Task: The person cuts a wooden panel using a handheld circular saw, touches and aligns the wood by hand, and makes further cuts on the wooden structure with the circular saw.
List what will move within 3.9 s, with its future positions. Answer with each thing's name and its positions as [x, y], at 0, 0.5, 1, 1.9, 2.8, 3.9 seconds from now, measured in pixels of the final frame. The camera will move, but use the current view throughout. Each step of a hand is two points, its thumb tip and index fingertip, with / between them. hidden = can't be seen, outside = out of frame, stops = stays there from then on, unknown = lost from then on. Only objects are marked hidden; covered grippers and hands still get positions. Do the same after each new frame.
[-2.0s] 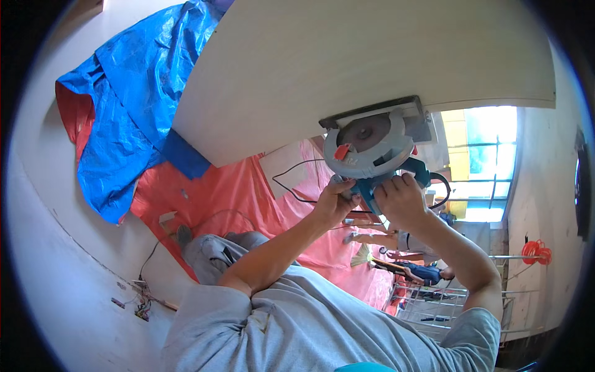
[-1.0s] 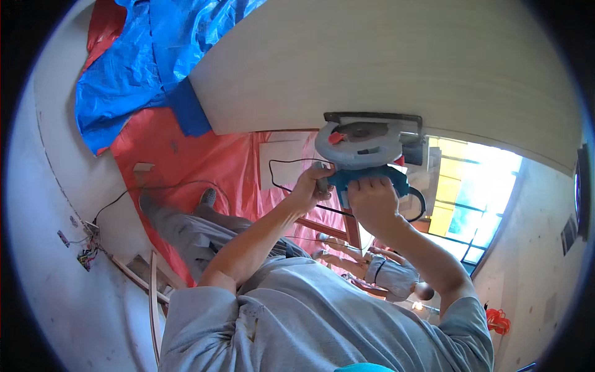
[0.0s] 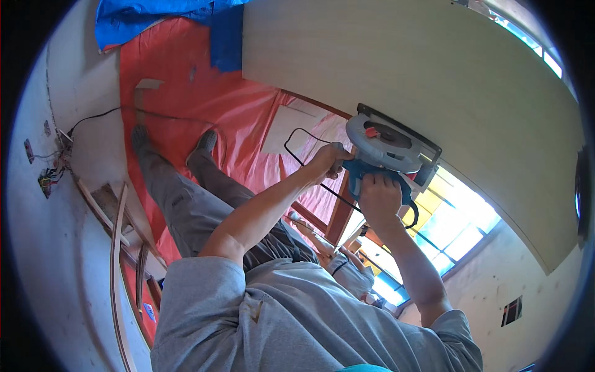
teal and silver circular saw: [386, 156] [362, 139] [348, 127] [316, 116] [287, 107] [271, 101]
left hand: [352, 155]/[344, 157] [329, 140]/[322, 140] [313, 129]/[309, 129] [284, 118]/[279, 119] [259, 106]/[261, 108] [242, 102]/[246, 103]
right hand: [367, 188]/[368, 184] [342, 169]/[344, 166] [327, 156]/[327, 152] [294, 145]/[296, 140] [264, 129]/[267, 126] [247, 120]/[250, 118]

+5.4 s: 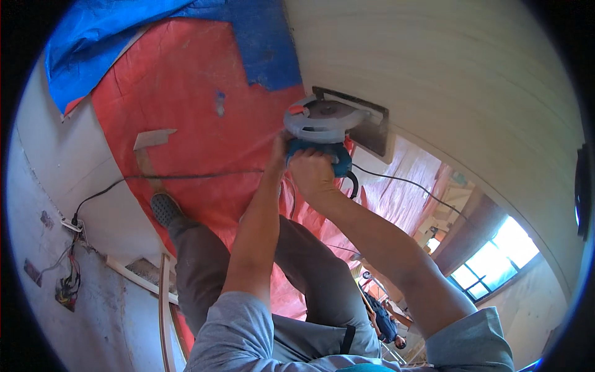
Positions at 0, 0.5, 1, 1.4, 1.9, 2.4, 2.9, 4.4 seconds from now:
teal and silver circular saw: [327, 130] [325, 127] [322, 124] [319, 124] [317, 122] [308, 133] [267, 231] [486, 277]
left hand: [291, 132]/[299, 133] [283, 123]/[294, 121] [280, 118]/[294, 121] [290, 130]/[297, 125] [286, 123]/[293, 119] [271, 132]/[281, 126] [207, 249]/[216, 243] unknown
right hand: [302, 162]/[306, 160] [300, 160]/[304, 155] [295, 156]/[300, 151] [290, 152]/[295, 145] [292, 156]/[292, 154] [284, 171]/[284, 169] [264, 292]/[263, 286] [481, 284]/[481, 283]

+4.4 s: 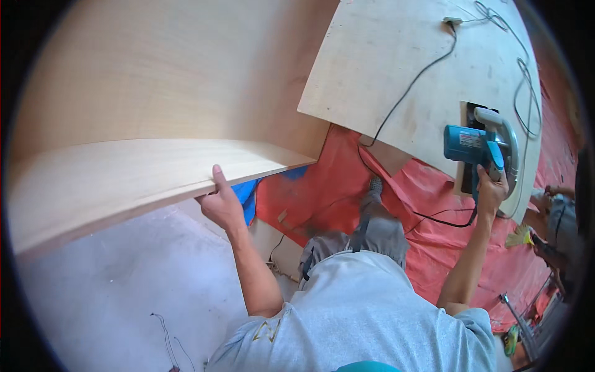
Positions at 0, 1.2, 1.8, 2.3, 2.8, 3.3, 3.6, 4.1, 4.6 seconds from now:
teal and silver circular saw: [483, 149] [484, 144] [482, 148] [486, 148] [481, 143] [450, 188] [430, 191] [370, 224] [363, 249]
left hand: [217, 167]/[200, 175] [213, 198]/[211, 199] [203, 198]/[205, 204] [201, 196]/[206, 210] [337, 151]/[333, 147] [445, 179]/[429, 178] [435, 196]/[422, 191] [366, 258]/[359, 245] [336, 278]/[337, 268]
right hand: [481, 165]/[486, 162] [492, 170]/[496, 170] [490, 173]/[492, 173] [487, 172]/[490, 172] [473, 160]/[480, 149] [451, 220]/[454, 200] [447, 224]/[457, 207] [401, 238]/[393, 239] [364, 262]/[368, 259]

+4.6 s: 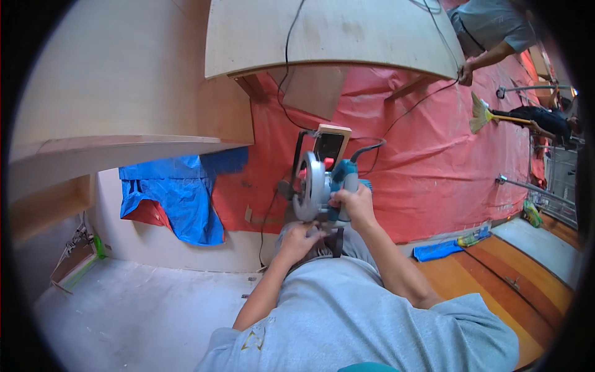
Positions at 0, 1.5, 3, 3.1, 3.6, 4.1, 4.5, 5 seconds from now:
teal and silver circular saw: [327, 181] [328, 187] [158, 249] [150, 238] [121, 214] [117, 207] [106, 208] [116, 195]
left hand: [322, 234]/[317, 224] [294, 187]/[302, 203] [157, 240]/[181, 225] [150, 232]/[173, 213] [127, 212]/[156, 192] [125, 209]/[157, 190] [122, 208]/[156, 192] [125, 191]/[154, 173]
right hand: [337, 194]/[339, 190] [346, 205]/[353, 202] [183, 320]/[186, 320] [171, 310]/[174, 309] [139, 294]/[141, 293] [136, 286]/[137, 285] [119, 295]/[118, 296] [115, 274]/[131, 280]

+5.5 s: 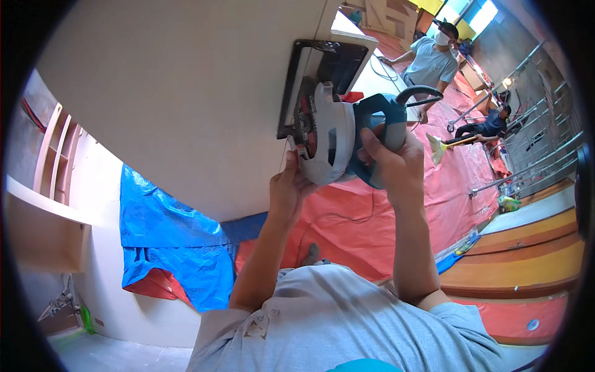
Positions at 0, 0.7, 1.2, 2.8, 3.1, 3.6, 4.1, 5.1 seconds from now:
teal and silver circular saw: [335, 126] [337, 128] [336, 129] [320, 116] [319, 114] [323, 112] [326, 114] [331, 113]
left hand: [287, 154]/[307, 151] [290, 156]/[309, 157] [288, 157]/[309, 156] [280, 148]/[295, 148] [278, 148]/[291, 147] [281, 154]/[289, 145] [280, 154]/[288, 147] [278, 148]/[295, 144]
right hand: [365, 133]/[372, 135] [364, 146]/[373, 140] [364, 148]/[370, 143] [344, 155]/[372, 155] [342, 153]/[376, 153] [344, 147]/[372, 157] [350, 145]/[373, 157] [354, 119]/[364, 124]

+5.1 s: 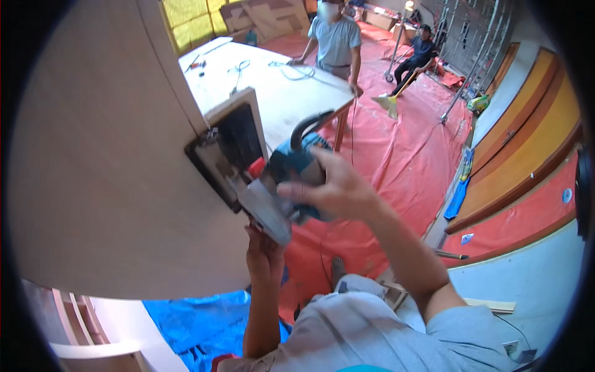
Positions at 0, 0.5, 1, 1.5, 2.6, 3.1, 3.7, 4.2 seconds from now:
teal and silver circular saw: [265, 177] [262, 185] [271, 177] [267, 181] [266, 183] [265, 182] [272, 183] [274, 195]
left hand: [245, 229]/[257, 213] [241, 232]/[254, 215] [246, 228]/[259, 212] [247, 227]/[260, 214] [246, 224]/[263, 212] [246, 224]/[261, 211] [250, 223]/[266, 212] [255, 230]/[268, 220]
right hand: [282, 188]/[296, 177] [270, 179]/[281, 185] [328, 194]/[303, 157] [329, 191]/[316, 187] [326, 186]/[318, 184] [329, 183]/[319, 182] [328, 186]/[320, 185] [330, 204]/[329, 203]

